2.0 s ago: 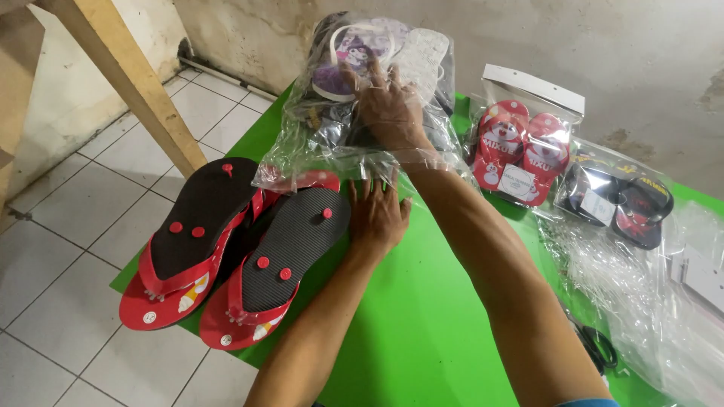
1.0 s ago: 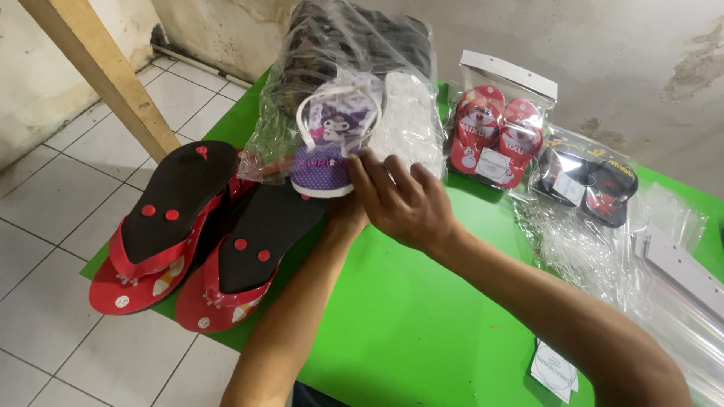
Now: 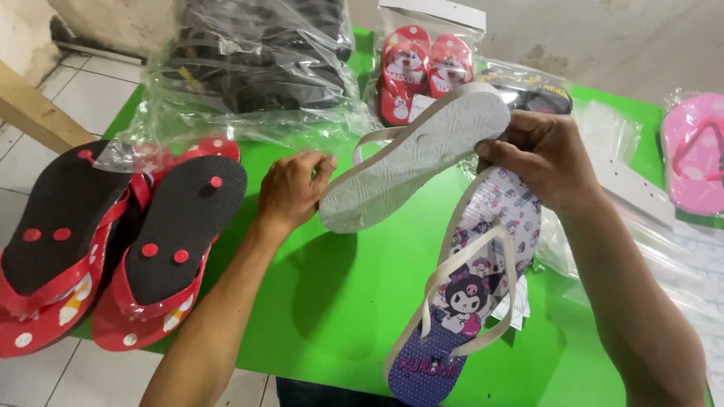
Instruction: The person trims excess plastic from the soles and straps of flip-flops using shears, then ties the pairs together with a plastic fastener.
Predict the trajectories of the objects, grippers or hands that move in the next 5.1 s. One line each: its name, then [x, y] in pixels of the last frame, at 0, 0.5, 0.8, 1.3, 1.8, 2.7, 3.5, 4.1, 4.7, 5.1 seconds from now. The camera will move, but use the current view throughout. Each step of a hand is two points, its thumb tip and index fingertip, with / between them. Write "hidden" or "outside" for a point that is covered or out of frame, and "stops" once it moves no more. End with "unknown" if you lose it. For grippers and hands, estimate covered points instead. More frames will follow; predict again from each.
purple Kuromi flip-flop: [413, 158] [396, 128] [420, 235] [383, 232] [371, 236] [346, 235] [350, 235] [353, 238] [371, 230] [381, 202]
purple Kuromi flip-flop: [466, 283] [469, 253] [427, 297] [430, 253] stops
black-handled scissors: [507, 254] [507, 254] [507, 254] [507, 254] [504, 248] [526, 251] [534, 227] [442, 172] [461, 165] [477, 157]
left hand: [333, 159]/[320, 180] [368, 185]/[348, 165] [376, 226]/[366, 217] [360, 258]/[355, 218] [348, 201]/[356, 177] [348, 197]/[350, 172] [355, 186]/[355, 174] [363, 202]/[363, 182] [378, 226]/[381, 187] [378, 211]/[378, 172]
right hand: [485, 149]/[473, 130] [474, 151]/[468, 146] [442, 159]/[441, 156] [485, 206]/[489, 196] [504, 278]/[509, 243] [536, 279]/[523, 240] [513, 258]/[517, 215] [410, 198]/[428, 155] [422, 194]/[444, 161] [434, 184]/[457, 155]

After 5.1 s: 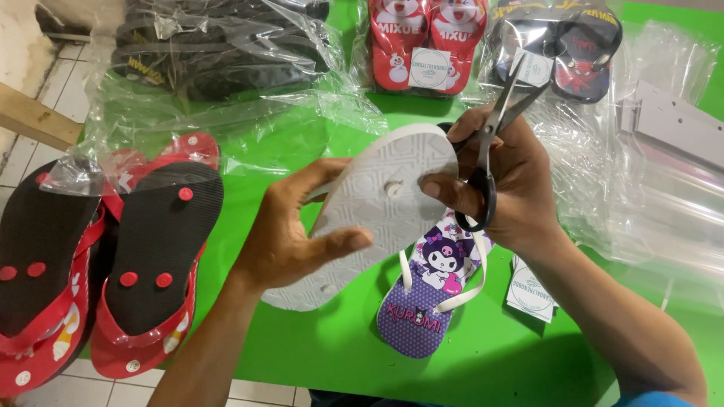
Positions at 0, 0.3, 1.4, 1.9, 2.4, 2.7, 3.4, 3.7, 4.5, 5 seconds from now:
purple Kuromi flip-flop: [364, 215] [366, 223] [367, 227] [369, 235] [374, 242] [371, 243] [372, 243] [374, 243] [377, 250] [375, 251]
black-handled scissors: [486, 141] [487, 152] [449, 225] [449, 224] [453, 230] [452, 230] [453, 226] [455, 224] [452, 213] [454, 214]
left hand: [358, 232]/[362, 171] [396, 219]/[384, 193] [388, 210]/[375, 183] [387, 214]/[385, 208] [389, 216]/[381, 223] [388, 217]/[384, 218] [385, 217]/[385, 214] [388, 218]/[389, 212] [390, 213]/[385, 204] [390, 216]/[383, 211]
right hand: [431, 184]/[459, 145] [427, 187]/[455, 147] [427, 260]/[448, 213] [426, 254]/[456, 218] [425, 263]/[462, 222] [429, 266]/[464, 224] [430, 263]/[466, 219] [434, 259]/[475, 218] [454, 207]/[460, 192] [446, 221]/[455, 201]

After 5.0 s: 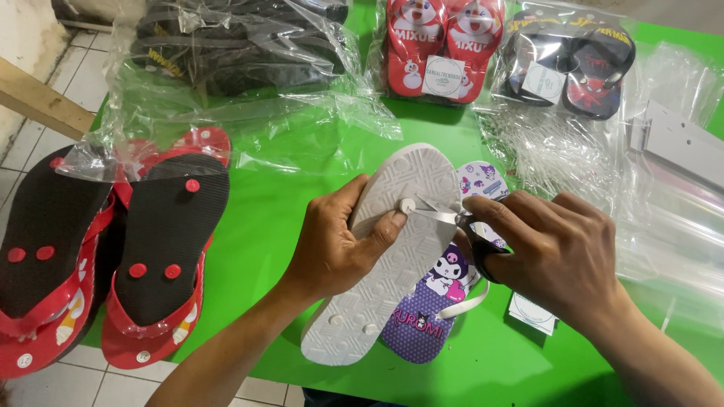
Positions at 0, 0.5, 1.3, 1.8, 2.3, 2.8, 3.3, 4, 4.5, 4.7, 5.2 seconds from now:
purple Kuromi flip-flop: [385, 254] [385, 257] [385, 256] [387, 256] [387, 259] [382, 258] [380, 259] [368, 273] [357, 298] [356, 305] [354, 304]
black-handled scissors: [464, 222] [462, 226] [456, 229] [462, 230] [458, 231] [448, 226] [451, 225] [457, 222] [465, 243] stops
left hand: [402, 220]/[393, 215] [403, 221]/[390, 223] [402, 219]/[393, 222] [404, 227]/[391, 223] [402, 220]/[395, 219] [397, 212]/[390, 212] [396, 212]/[390, 210] [397, 219]/[403, 206] [402, 255]/[407, 249] [404, 259]/[419, 248] [402, 255]/[413, 249]
right hand: [455, 228]/[465, 209] [465, 234]/[464, 214] [470, 227]/[466, 222] [470, 226]/[466, 221] [467, 230]/[467, 216] [457, 219]/[464, 218] [461, 223]/[459, 215] [475, 212]/[468, 217] [480, 237]/[476, 224] [473, 228]/[474, 225] [478, 219]/[479, 226]

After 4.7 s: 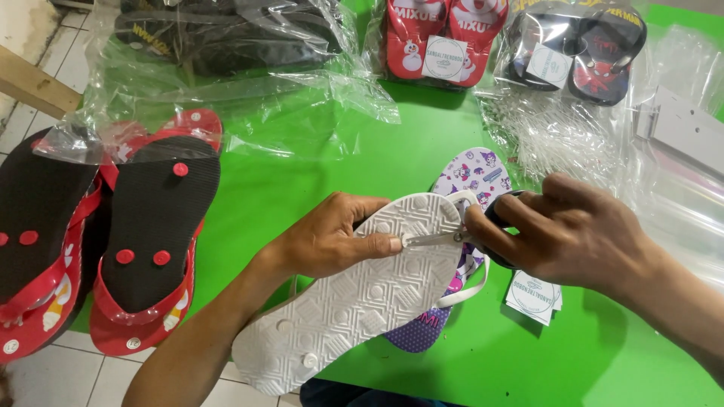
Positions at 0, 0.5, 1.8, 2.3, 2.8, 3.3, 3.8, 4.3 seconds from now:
purple Kuromi flip-flop: [351, 294] [348, 293] [347, 293] [347, 292] [344, 286] [344, 276] [349, 275] [366, 207]
black-handled scissors: [462, 236] [460, 234] [458, 235] [459, 231] [452, 231] [448, 220] [447, 214] [472, 198]
left hand: [401, 247]/[417, 235] [399, 243]/[410, 237] [395, 242]/[410, 232] [394, 242]/[407, 233] [393, 233]/[404, 228] [386, 218]/[400, 211] [389, 212]/[397, 207] [334, 141]/[342, 117]
right hand: [473, 216]/[474, 213] [478, 206]/[479, 214] [475, 215]/[476, 217] [462, 230]/[481, 214] [462, 231]/[461, 208] [452, 217]/[463, 206] [451, 218]/[464, 205] [441, 230]/[441, 191]

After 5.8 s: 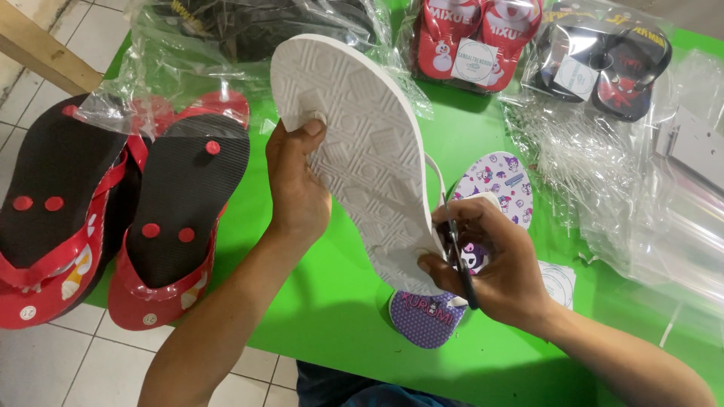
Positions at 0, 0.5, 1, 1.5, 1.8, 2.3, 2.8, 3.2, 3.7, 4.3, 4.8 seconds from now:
purple Kuromi flip-flop: [362, 158] [375, 148] [400, 165] [359, 224] [355, 243] [373, 228] [374, 226] [334, 183] [327, 166] [404, 109] [412, 116]
black-handled scissors: [455, 251] [492, 243] [526, 263] [479, 351] [446, 227] [420, 198] [436, 209] [477, 172] [447, 222] [513, 188] [476, 218]
left hand: [317, 133]/[319, 124] [309, 131]/[319, 116] [328, 150]/[312, 63] [298, 127]/[346, 105] [311, 154]/[385, 130] [367, 196]/[407, 141] [364, 185]/[425, 149] [260, 128]/[343, 56] [243, 131]/[312, 18] [437, 219]/[440, 180] [410, 210]/[416, 179]
right hand: [423, 263]/[436, 222] [453, 249]/[468, 208] [481, 256]/[503, 225] outside/[434, 316] [405, 250]/[421, 203] [405, 192]/[407, 173] [408, 194]/[424, 187] [424, 193]/[449, 147] [429, 265]/[409, 221] [464, 210]/[478, 170] [469, 223]/[482, 201]

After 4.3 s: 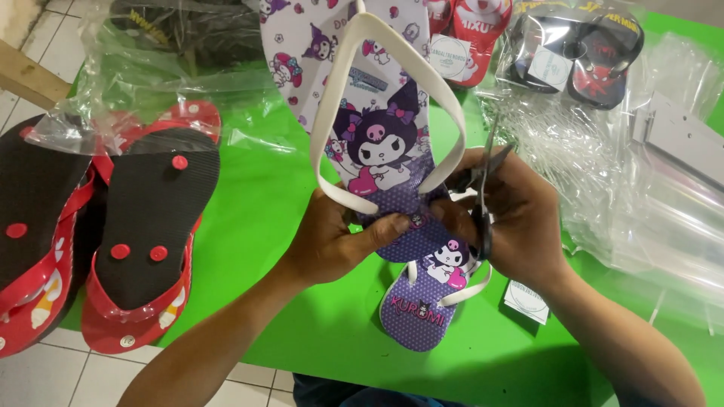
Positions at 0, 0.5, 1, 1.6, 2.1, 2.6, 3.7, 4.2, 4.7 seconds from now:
purple Kuromi flip-flop: [368, 113] [376, 119] [417, 116] [411, 131] [405, 135] [405, 134] [356, 116] [347, 120] [302, 129]
black-handled scissors: [482, 187] [451, 217] [451, 231] [451, 233] [452, 237] [455, 237] [457, 225] [461, 224] [456, 215]
left hand: [406, 223]/[410, 182] [379, 215]/[385, 183] [385, 221]/[381, 201] [381, 226]/[378, 216] [387, 228]/[388, 213] [389, 229]/[391, 211] [403, 219]/[403, 205] [401, 218]/[396, 199] [412, 232]/[404, 234]
right hand: [436, 211]/[447, 170] [444, 224]/[456, 201] [461, 241]/[461, 216] [450, 260]/[457, 221] [457, 258]/[466, 225] [455, 256]/[468, 227] [436, 253]/[462, 228] [438, 255]/[464, 226] [434, 245]/[459, 216]

